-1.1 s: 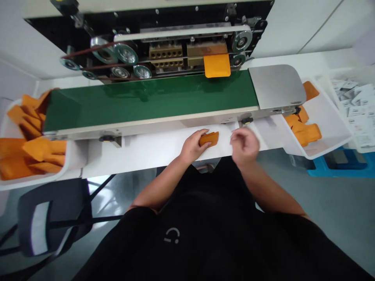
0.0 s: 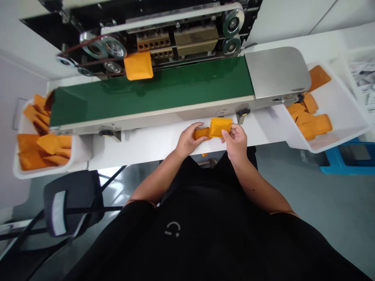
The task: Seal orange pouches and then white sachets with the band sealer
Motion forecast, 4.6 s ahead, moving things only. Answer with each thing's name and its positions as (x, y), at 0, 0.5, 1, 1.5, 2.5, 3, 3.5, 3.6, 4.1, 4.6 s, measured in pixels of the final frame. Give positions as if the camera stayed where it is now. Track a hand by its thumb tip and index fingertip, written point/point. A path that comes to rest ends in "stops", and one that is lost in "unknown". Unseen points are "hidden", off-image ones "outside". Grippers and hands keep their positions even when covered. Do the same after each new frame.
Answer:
orange pouch: (220, 126) (257, 64) (250, 42) (79, 75) stops
orange pouch: hidden hidden hidden hidden (261, 52) (238, 44) (193, 54) stops
orange pouch: (202, 133) (204, 134) (204, 134) (205, 134) (200, 135) (202, 135) (201, 134) (200, 134) (204, 136) (254, 43)
left hand: (206, 138)/(202, 125) (204, 137)/(202, 125) (204, 138)/(203, 125) (204, 138)/(204, 125) (203, 135)/(199, 123) (204, 136)/(200, 124) (199, 130)/(198, 123) (197, 129)/(198, 125) (197, 134)/(199, 127) (201, 136)/(201, 130)
right hand: (222, 130)/(225, 130) (271, 57)/(269, 56) (263, 46)/(268, 38) (239, 64)/(246, 51) (261, 62)/(266, 56) (242, 53)/(243, 46) (218, 124)/(220, 118) (207, 141)/(209, 133) (206, 142)/(207, 143) (266, 59)/(266, 61)

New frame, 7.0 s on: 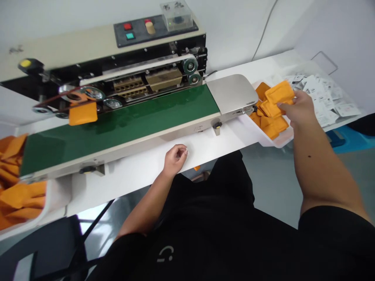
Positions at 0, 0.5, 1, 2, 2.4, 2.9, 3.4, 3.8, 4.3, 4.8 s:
orange pouch: hidden hidden hidden hidden (196, 146) (219, 108) (197, 83) (22, 141) stops
orange pouch: (279, 94) (195, 146) (190, 147) (189, 149) (185, 151) (189, 150) (189, 150) (188, 150) (187, 149) (184, 149)
left hand: (187, 152)/(186, 149) (192, 162)/(181, 141) (187, 152)/(185, 147) (192, 154)/(188, 143) (190, 152)/(187, 146) (191, 153)/(188, 148) (190, 153)/(188, 149) (190, 153)/(188, 148) (189, 153)/(185, 146) (188, 151)/(183, 144)
right hand: (278, 104)/(286, 97) (202, 149)/(201, 143) (197, 147)/(196, 138) (199, 148)/(198, 146) (201, 145)/(202, 142) (222, 116)/(228, 112) (212, 84)/(211, 82) (198, 80)/(200, 78) (196, 150)/(195, 146) (202, 142)/(202, 142)

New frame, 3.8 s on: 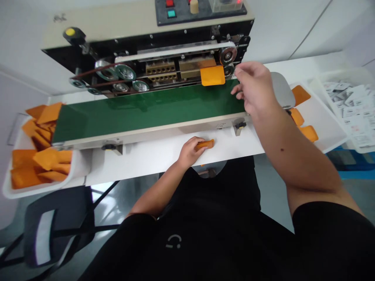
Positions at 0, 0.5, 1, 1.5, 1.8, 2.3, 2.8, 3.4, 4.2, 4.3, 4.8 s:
orange pouch: hidden hidden (215, 139) (252, 93) (245, 75) (250, 72) (130, 90) stops
orange pouch: hidden hidden hidden hidden hidden hidden hidden (216, 139) (239, 122) (239, 126) (253, 72)
right hand: (233, 71)/(235, 69) (213, 146)/(212, 142) (221, 139)/(220, 139) (257, 101)/(260, 98) (252, 80)/(251, 74) (257, 79)/(257, 75) (231, 80)/(231, 76) (218, 142)/(219, 141) (237, 134)/(247, 118) (242, 129)/(249, 117) (258, 80)/(263, 73)

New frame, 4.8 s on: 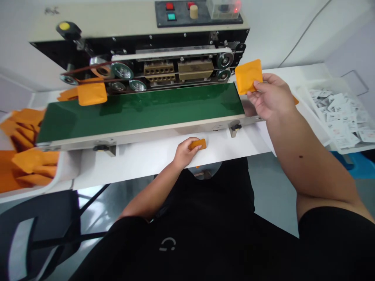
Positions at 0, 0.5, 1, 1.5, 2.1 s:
orange pouch: (249, 76) (231, 73) (204, 80) stops
orange pouch: (198, 144) (199, 144) (198, 145) (201, 146) (212, 142)
right hand: (253, 85)/(257, 78) (237, 78)/(237, 76) (224, 133)/(224, 128) (207, 147)/(209, 147) (221, 142)/(224, 145)

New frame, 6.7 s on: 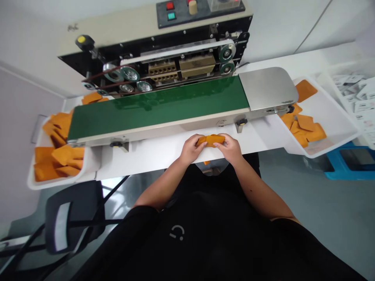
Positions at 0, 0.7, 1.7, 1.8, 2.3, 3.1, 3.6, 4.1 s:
orange pouch: hidden (219, 135) (222, 153) (226, 143) (255, 75) (61, 129) stops
orange pouch: hidden hidden hidden hidden hidden hidden (216, 141) (226, 134)
right hand: (214, 144)/(216, 138) (218, 139)/(222, 134) (228, 153)/(231, 143) (230, 150)/(237, 127) (258, 85)/(266, 81) (232, 68)/(235, 67) (214, 147)/(218, 137) (228, 137)/(232, 135)

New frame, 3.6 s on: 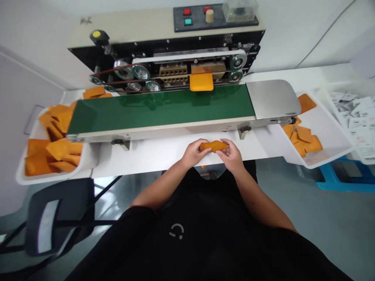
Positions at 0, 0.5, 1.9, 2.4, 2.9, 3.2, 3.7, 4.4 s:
orange pouch: (219, 145) (230, 139) (261, 110) (260, 81) (238, 77) (222, 80) stops
orange pouch: (207, 146) (209, 146) (210, 147) (210, 147) (210, 147) (210, 147) (210, 146) (219, 144)
right hand: (217, 151)/(221, 142) (232, 143)/(235, 141) (264, 117)/(269, 116) (266, 91)/(270, 84) (242, 81)/(244, 78) (255, 83)/(256, 82) (214, 153)/(215, 151) (223, 147)/(225, 148)

